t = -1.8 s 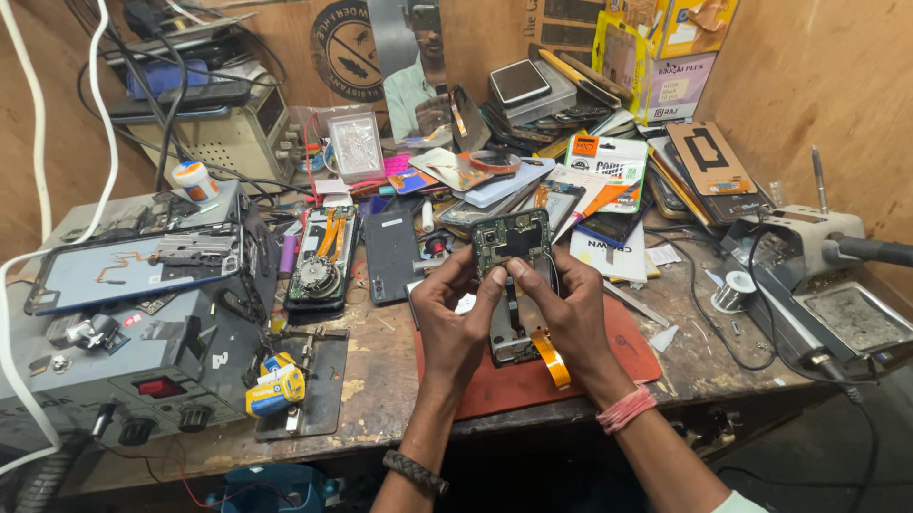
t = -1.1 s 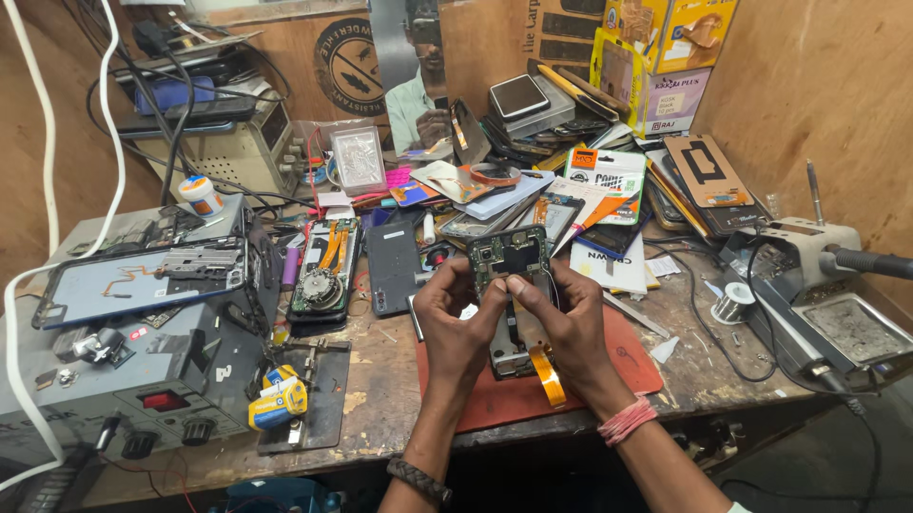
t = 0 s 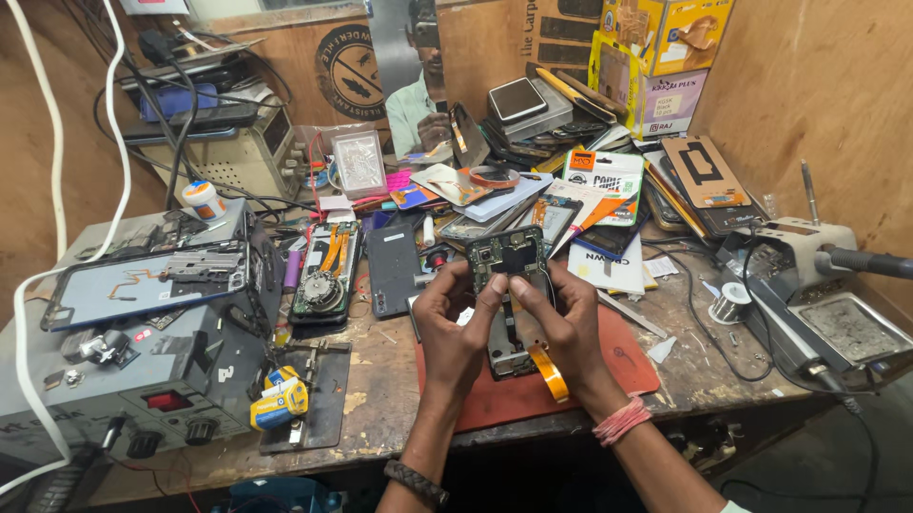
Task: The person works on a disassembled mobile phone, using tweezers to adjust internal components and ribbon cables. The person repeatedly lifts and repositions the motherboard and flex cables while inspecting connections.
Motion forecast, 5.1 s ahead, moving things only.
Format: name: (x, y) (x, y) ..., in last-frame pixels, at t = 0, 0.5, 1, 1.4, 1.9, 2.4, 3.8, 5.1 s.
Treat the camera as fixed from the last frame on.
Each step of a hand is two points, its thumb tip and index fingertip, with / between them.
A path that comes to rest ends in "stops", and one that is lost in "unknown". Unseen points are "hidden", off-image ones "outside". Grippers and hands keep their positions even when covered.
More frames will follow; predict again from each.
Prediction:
left hand: (502, 279)/(492, 279) (482, 267)/(481, 267) (486, 268)/(483, 272) (487, 273)/(487, 259) (492, 275)/(490, 257) (500, 274)/(497, 262) (510, 284)/(505, 273) (495, 280)/(493, 268)
right hand: (519, 283)/(507, 281) (552, 291)/(531, 272) (529, 329)/(527, 315) (526, 288)/(530, 280) (522, 283)/(527, 259) (519, 285)/(518, 267) (520, 280)/(518, 268) (523, 277)/(515, 269)

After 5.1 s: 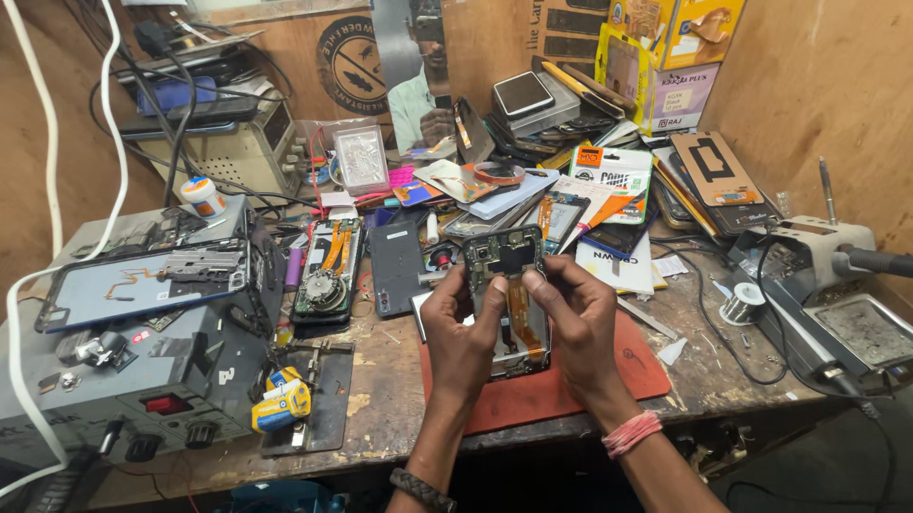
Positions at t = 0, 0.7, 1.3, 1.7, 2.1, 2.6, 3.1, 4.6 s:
disassembled phone with orange flex cable: (511, 299) (511, 298) (533, 290) (529, 291) (528, 289) (530, 291) (528, 290) (523, 293)
left hand: (503, 282)/(500, 269) (501, 284)/(507, 274) (373, 288)/(395, 273) (435, 346)/(422, 354) (442, 352)/(429, 353) (448, 350)/(436, 347) (445, 345)/(434, 349) (497, 272)/(493, 254)
right hand: (531, 279)/(523, 270) (548, 282)/(533, 263) (553, 271)/(551, 252) (552, 273)/(547, 253) (549, 273)/(546, 252) (522, 300)/(540, 256) (520, 297)/(535, 255) (530, 289)/(531, 254)

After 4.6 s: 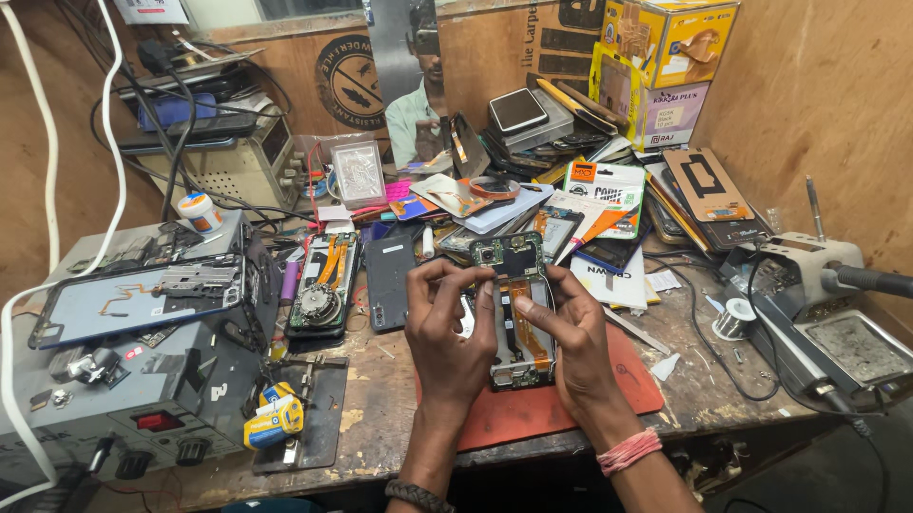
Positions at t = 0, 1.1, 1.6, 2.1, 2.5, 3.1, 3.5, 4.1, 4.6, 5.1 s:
right hand: (522, 305)/(524, 270) (512, 282)/(507, 269) (505, 283)/(503, 269) (504, 284)/(504, 272) (503, 287)/(503, 273) stops

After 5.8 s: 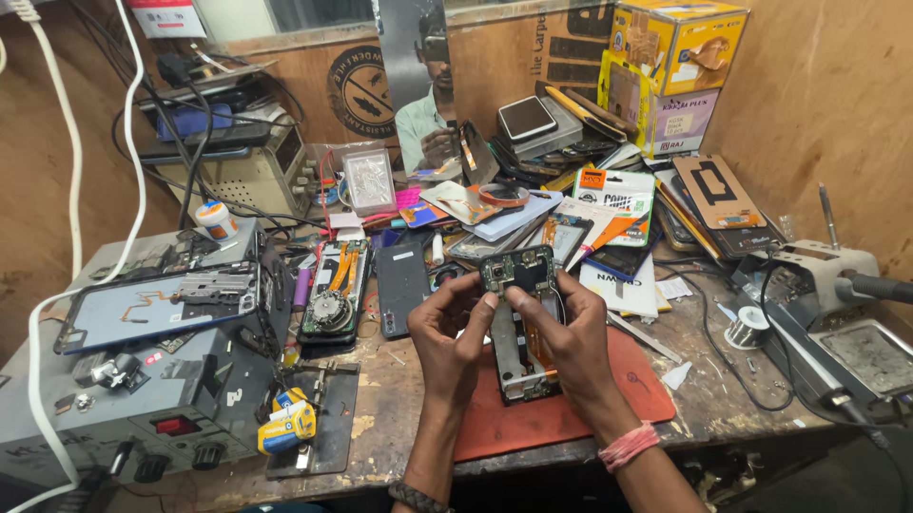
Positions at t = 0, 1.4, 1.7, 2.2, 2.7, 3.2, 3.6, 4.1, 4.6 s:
disassembled phone with orange flex cable: (525, 322) (527, 347) (525, 362) (528, 371) stops
metal tweezers: hidden hidden (533, 299) (533, 299) (545, 313) (611, 295) (536, 292) (497, 317) (487, 311)
left hand: (492, 296)/(488, 275) (457, 297)/(456, 298) (455, 348)/(455, 339) (453, 347)/(446, 341) (434, 351)/(427, 347) (496, 416)/(464, 339) (497, 417)/(460, 328) (495, 421)/(449, 319) (495, 421)/(444, 312)
right hand: (518, 295)/(513, 284) (540, 386)/(527, 307) (544, 398)/(518, 328) (542, 401)/(517, 336) (561, 321)/(571, 312) (595, 290)/(592, 279) (532, 331)/(515, 313) (476, 357)/(482, 344) (466, 345)/(475, 335)

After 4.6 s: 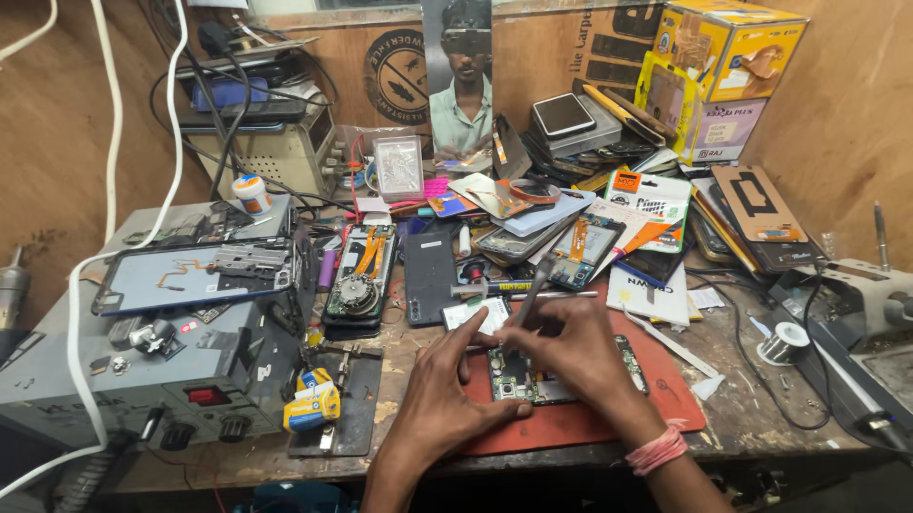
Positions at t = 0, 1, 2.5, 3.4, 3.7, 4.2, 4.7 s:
metal tweezers: (526, 305) (526, 305) (524, 321) (516, 323) (526, 320) (545, 311) (570, 326)
left hand: (527, 416)/(481, 303) (529, 416)/(468, 289) (530, 412)/(474, 293) (531, 410)/(474, 297) (527, 413)/(475, 299) (523, 407)/(486, 304) (513, 402)/(497, 306)
right hand: (501, 337)/(509, 328) (496, 331)/(507, 325) (493, 358)/(505, 358) (492, 361)/(499, 352) (501, 354)/(510, 348) (513, 335)/(528, 337) (534, 344)/(537, 349)

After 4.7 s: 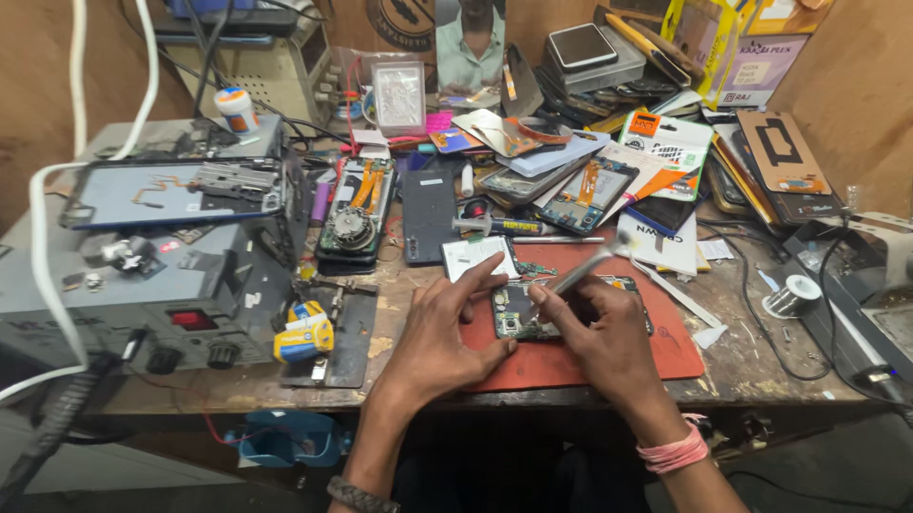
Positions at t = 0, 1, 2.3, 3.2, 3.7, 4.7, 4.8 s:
metal tweezers: (578, 274) (577, 277) (563, 293) (597, 281) (596, 279) (593, 271) (594, 268)
left hand: (512, 350)/(500, 250) (508, 337)/(511, 302) (489, 331)/(503, 305) (490, 334)/(503, 310) stops
right hand: (538, 292)/(539, 297) (539, 296)/(543, 299) (528, 301)/(531, 310) (556, 280)/(558, 291) (557, 286)/(557, 302) (549, 273)/(554, 279) (552, 269)/(554, 280)

